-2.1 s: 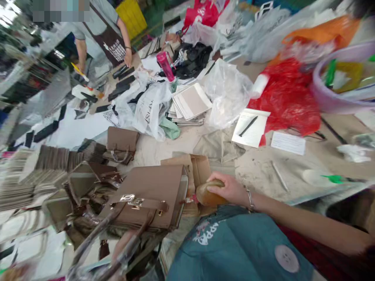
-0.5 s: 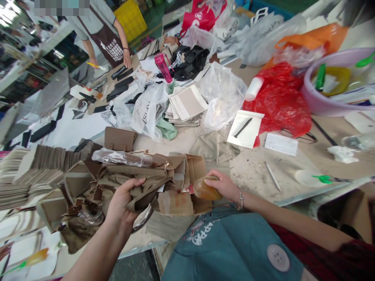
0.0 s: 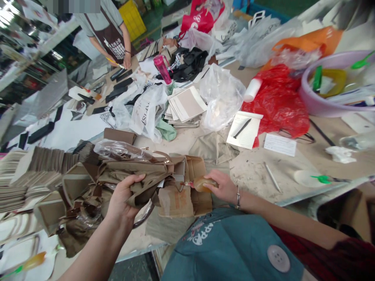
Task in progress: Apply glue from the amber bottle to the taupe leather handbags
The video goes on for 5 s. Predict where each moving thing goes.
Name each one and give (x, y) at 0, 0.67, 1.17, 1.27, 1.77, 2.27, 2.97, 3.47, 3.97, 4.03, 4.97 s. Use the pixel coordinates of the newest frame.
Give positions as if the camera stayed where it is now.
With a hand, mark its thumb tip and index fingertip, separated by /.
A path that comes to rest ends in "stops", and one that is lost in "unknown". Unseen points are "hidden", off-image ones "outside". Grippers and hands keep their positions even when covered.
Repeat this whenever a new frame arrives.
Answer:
amber glue bottle: (204, 185) (199, 183) (200, 174) (200, 167) (203, 166) (203, 174) (203, 166) (203, 162) (202, 154) (202, 153) (203, 147)
taupe leather handbag: (142, 178) (144, 170) (145, 168) (144, 167) (145, 162) (147, 159) (149, 155) (152, 150) stops
left hand: (145, 178)/(144, 174) (147, 167)/(146, 164) (147, 166)/(146, 162) (147, 166)/(146, 162) (148, 161)/(147, 158) unknown
right hand: (205, 183)/(205, 180) (210, 186)/(202, 187) (209, 177)/(203, 176) (208, 172)/(204, 170) (207, 170)/(206, 166) (208, 171)/(206, 167) (207, 170)/(205, 165) (208, 165)/(206, 161) (210, 160)/(202, 159) (210, 159)/(203, 158) (214, 152)/(205, 151)

